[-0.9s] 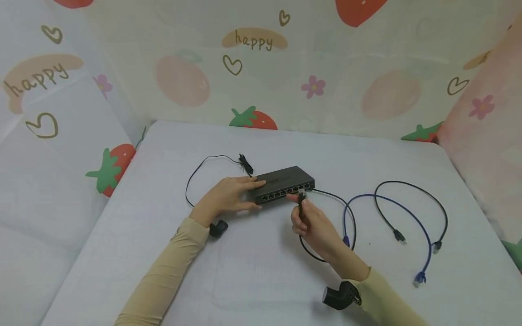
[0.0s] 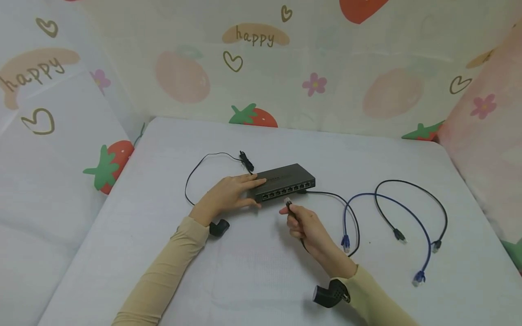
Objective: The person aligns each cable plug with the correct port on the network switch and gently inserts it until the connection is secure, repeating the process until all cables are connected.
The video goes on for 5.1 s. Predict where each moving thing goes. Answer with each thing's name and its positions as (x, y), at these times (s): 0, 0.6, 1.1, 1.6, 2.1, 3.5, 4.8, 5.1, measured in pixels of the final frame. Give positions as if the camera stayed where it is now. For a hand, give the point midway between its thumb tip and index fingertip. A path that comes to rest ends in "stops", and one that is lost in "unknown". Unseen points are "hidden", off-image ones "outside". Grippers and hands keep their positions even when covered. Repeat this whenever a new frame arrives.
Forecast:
black ethernet cable: (352, 254) (351, 255) (348, 254) (340, 250) (335, 248) (337, 245) (311, 263) (301, 270)
left hand: (259, 192) (259, 192) (259, 192) (260, 192) (260, 192) (261, 195) (254, 184) (253, 183)
right hand: (281, 206) (282, 208) (269, 206) (264, 202) (263, 203) (260, 202) (301, 252) (295, 255)

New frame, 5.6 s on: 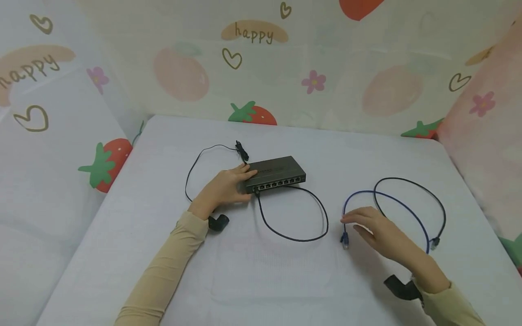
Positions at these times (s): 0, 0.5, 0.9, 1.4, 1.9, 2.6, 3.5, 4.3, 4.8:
blue ethernet cable: (400, 202) (400, 201) (400, 200) (389, 200) (384, 217) (355, 173) (364, 199) (373, 239) (379, 236)
right hand: (339, 221) (334, 234) (335, 229) (339, 208) (348, 176) (406, 121) (392, 122) (338, 176) (319, 192)

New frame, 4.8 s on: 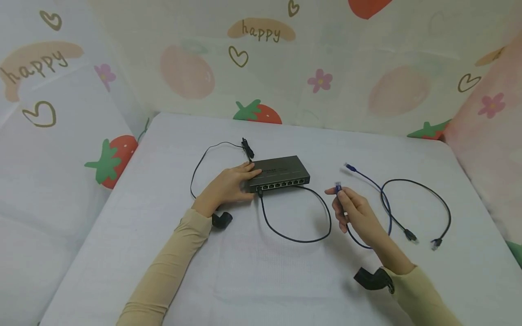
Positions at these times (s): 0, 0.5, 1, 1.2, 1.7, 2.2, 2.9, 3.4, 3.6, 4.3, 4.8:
blue ethernet cable: (384, 238) (388, 240) (388, 240) (388, 239) (383, 240) (372, 242) (358, 242) (350, 241) (348, 241) stops
right hand: (324, 192) (323, 196) (321, 196) (320, 196) (308, 198) (292, 199) (275, 198) (269, 196) (268, 195) (265, 192) (265, 192)

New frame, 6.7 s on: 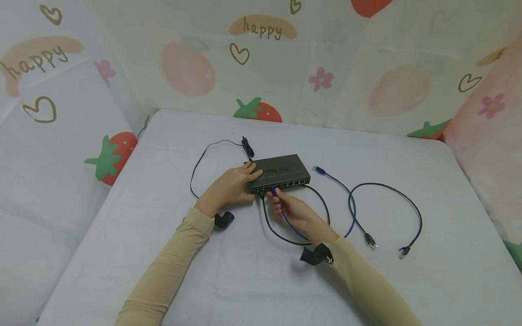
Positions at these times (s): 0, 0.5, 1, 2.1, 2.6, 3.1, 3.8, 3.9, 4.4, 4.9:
black ethernet cable: (392, 188) (392, 188) (392, 188) (392, 188) (392, 188) (392, 188) (392, 188) (392, 188) (404, 203) (429, 263)
right hand: (268, 190) (268, 189) (269, 200) (314, 205) (339, 209) (351, 222) (353, 229) (356, 230) (348, 216) (356, 198)

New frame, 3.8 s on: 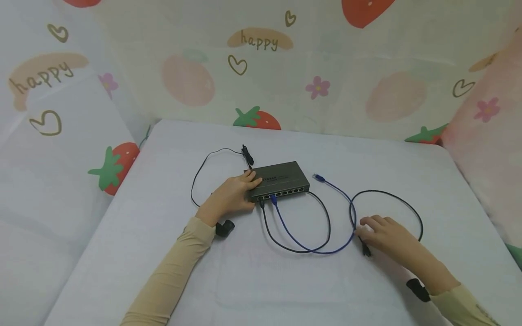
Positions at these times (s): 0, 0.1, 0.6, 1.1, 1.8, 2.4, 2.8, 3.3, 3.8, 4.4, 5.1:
black ethernet cable: (393, 196) (393, 196) (400, 207) (428, 266) (396, 277) (416, 282) (424, 280) (446, 264) (437, 270) (394, 261) (375, 276)
right hand: (353, 234) (356, 235) (348, 221) (356, 203) (354, 204) (364, 206) (377, 205) (402, 191) (408, 176) (391, 178) (345, 189)

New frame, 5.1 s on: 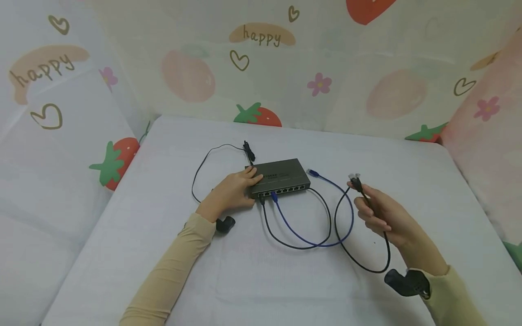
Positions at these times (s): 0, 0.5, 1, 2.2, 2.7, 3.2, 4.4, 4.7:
black ethernet cable: (375, 272) (359, 255) (356, 237) (364, 224) (361, 228) (357, 234) (344, 238) (344, 238)
right hand: (347, 187) (316, 200) (312, 191) (317, 187) (312, 191) (296, 196) (279, 196) (278, 195)

